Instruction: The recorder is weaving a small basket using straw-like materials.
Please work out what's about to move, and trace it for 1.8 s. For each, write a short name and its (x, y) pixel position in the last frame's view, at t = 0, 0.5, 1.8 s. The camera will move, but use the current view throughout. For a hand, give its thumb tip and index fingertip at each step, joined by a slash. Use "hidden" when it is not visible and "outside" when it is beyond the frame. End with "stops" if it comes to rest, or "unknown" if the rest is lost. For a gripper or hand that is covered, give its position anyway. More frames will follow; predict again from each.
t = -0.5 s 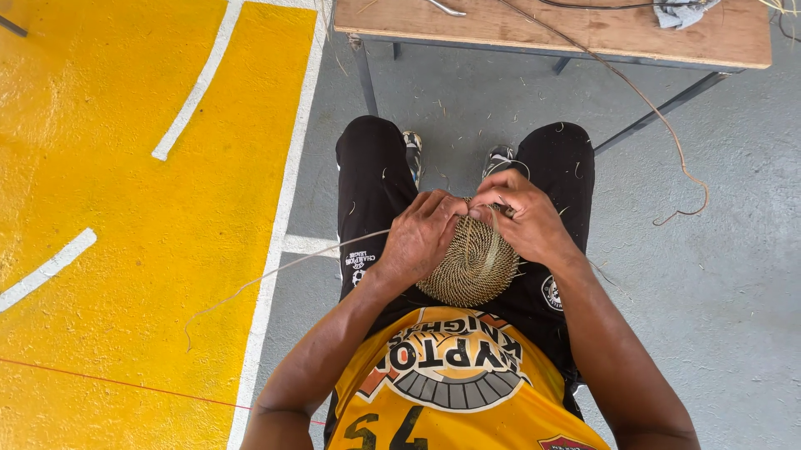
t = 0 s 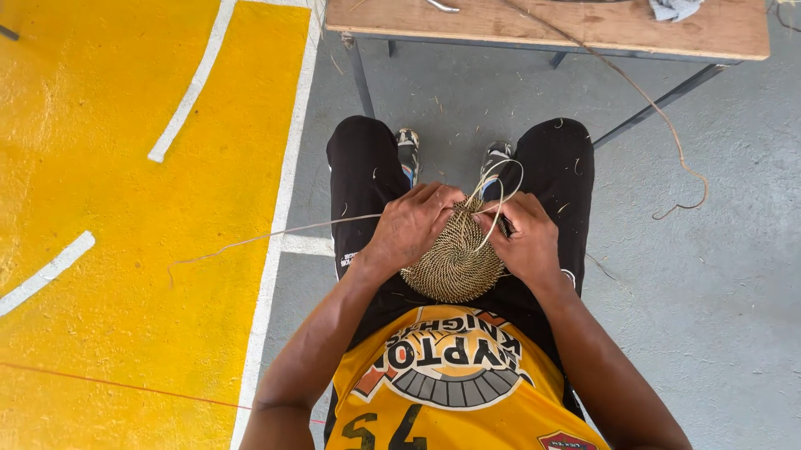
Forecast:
small woven straw basket: (453, 254) (457, 251) (466, 242)
looped straw weaving strand: (498, 200) (495, 205) (440, 251)
left hand: (452, 212)/(454, 196) (451, 222)/(437, 225) (453, 209)/(440, 208)
right hand: (478, 217)/(488, 210) (479, 220)/(489, 222) (427, 302)/(420, 304)

